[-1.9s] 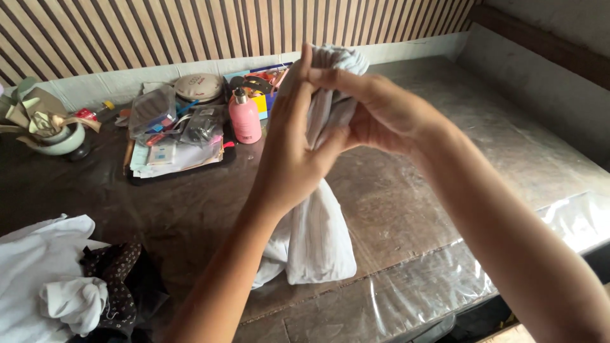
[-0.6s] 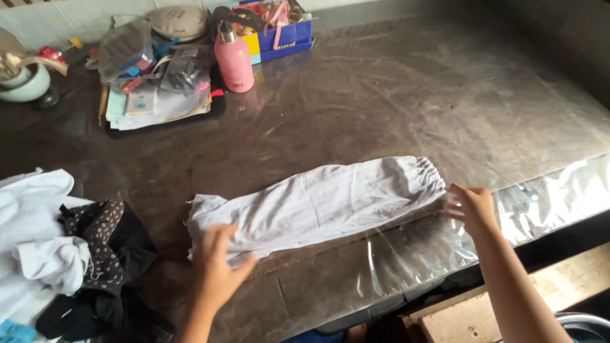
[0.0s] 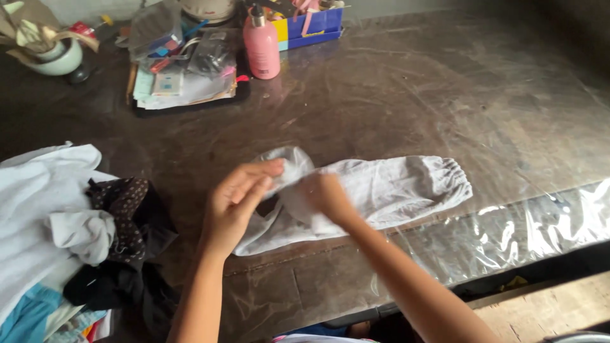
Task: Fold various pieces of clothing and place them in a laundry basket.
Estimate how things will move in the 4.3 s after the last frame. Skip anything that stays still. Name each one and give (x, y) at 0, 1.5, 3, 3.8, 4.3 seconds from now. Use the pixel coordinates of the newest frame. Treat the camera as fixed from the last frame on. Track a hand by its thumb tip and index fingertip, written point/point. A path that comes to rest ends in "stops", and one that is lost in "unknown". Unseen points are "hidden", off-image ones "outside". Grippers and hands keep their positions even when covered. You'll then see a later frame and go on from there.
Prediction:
white pinstriped pants: (348, 195) (332, 206) (326, 212) (330, 208) (329, 201)
left hand: (267, 182)/(275, 171) (213, 276)/(213, 263) (206, 244)/(190, 227) (357, 226)/(356, 197) (357, 186)/(360, 186)
right hand: (303, 191)/(310, 187) (434, 160)/(407, 156) (444, 211)/(438, 204) (458, 182)/(471, 184) (467, 143)/(452, 153)

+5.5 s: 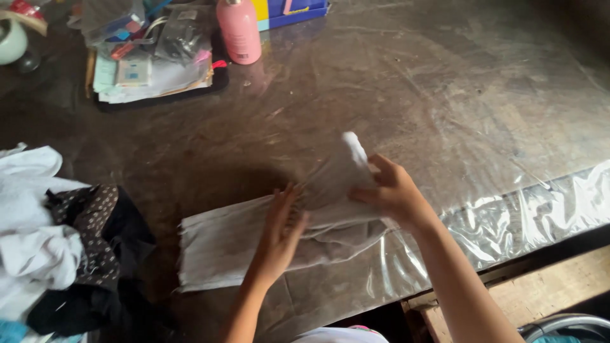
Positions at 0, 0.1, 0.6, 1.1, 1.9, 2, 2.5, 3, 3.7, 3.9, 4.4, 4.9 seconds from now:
white pinstriped pants: (305, 224) (291, 223) (224, 248) (228, 247) (349, 239) (404, 242) outside outside outside outside outside outside
left hand: (304, 214)/(297, 187) (273, 215)/(280, 197) (184, 250)/(186, 235) (251, 258)/(228, 224) (311, 220)/(276, 189) (351, 214)/(326, 186) outside outside outside outside outside outside
right hand: (352, 190)/(354, 167) (322, 205)/(328, 164) (243, 262)/(238, 224) (251, 276)/(252, 218) (382, 246)/(369, 218) (440, 260)/(426, 229) outside outside outside outside outside outside

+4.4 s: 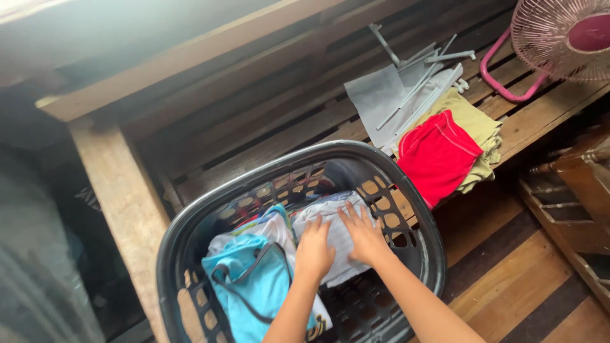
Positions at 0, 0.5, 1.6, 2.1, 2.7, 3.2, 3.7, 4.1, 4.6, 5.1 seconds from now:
white pinstriped pants: (338, 236) (349, 216) stops
left hand: (329, 248)/(328, 221) (204, 265)/(202, 253) unknown
right hand: (351, 261)/(338, 209) (280, 225)/(272, 226) unknown

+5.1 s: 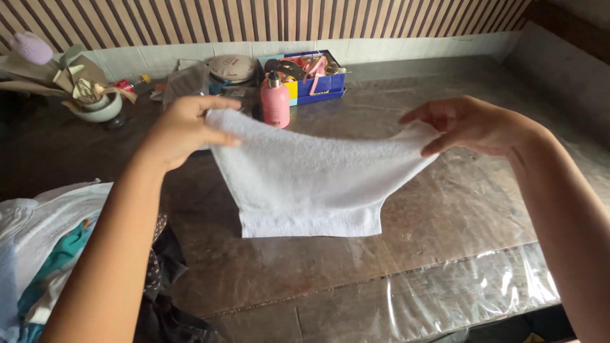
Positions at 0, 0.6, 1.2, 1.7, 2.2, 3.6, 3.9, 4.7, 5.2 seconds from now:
white terry hand towel: (315, 179) (303, 157) (304, 271) (299, 235) (296, 231) (558, 299) outside outside outside
left hand: (235, 137)/(241, 108) (209, 101)/(206, 94) outside (215, 227)/(211, 215) (244, 251)/(230, 249) (524, 302)/(493, 279) outside outside outside
right hand: (422, 152)/(400, 120) (416, 80)/(410, 81) (423, 283)/(410, 277) (378, 186)/(378, 174) (354, 219)/(372, 215) outside/(568, 321) outside outside outside

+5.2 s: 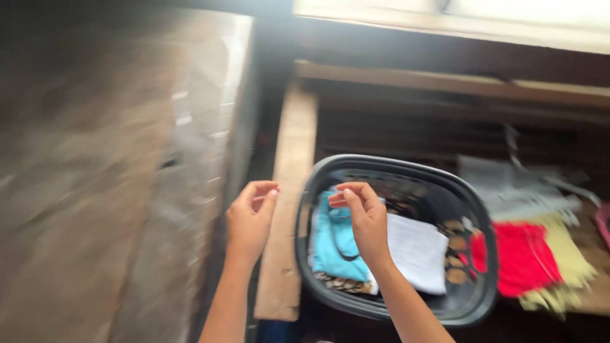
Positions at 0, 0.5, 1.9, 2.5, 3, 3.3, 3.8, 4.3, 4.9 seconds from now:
left hand: (274, 191)/(275, 186) outside unknown
right hand: (347, 191)/(338, 189) outside unknown

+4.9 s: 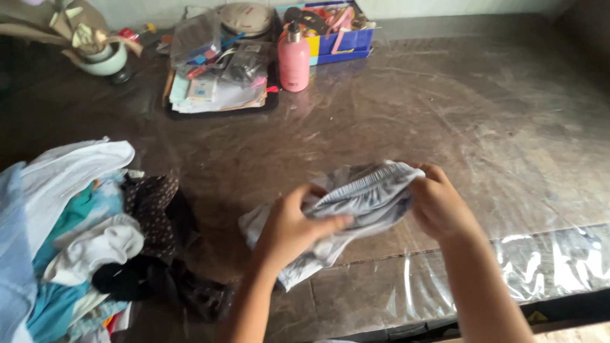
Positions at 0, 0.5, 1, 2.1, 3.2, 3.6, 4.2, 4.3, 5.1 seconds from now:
pale gray pants with blue blotches: (334, 212) (332, 218) (328, 223) (323, 226) (330, 217) (290, 203) (343, 232) (337, 223) (339, 215)
left hand: (333, 210)/(334, 196) (320, 215)/(325, 206) (302, 218)/(303, 213) (293, 213)/(298, 204) (305, 231)/(306, 199) (184, 191)/(218, 169) (321, 239)/(318, 216) (304, 224)/(308, 207) (288, 210)/(278, 191)
right hand: (399, 177)/(383, 170) (381, 190)/(372, 175) (359, 204)/(348, 194) (359, 195)/(357, 191) (365, 212)/(336, 185) (348, 200)/(346, 204) (352, 248)/(331, 212) (350, 252)/(340, 214) (376, 222)/(349, 186)

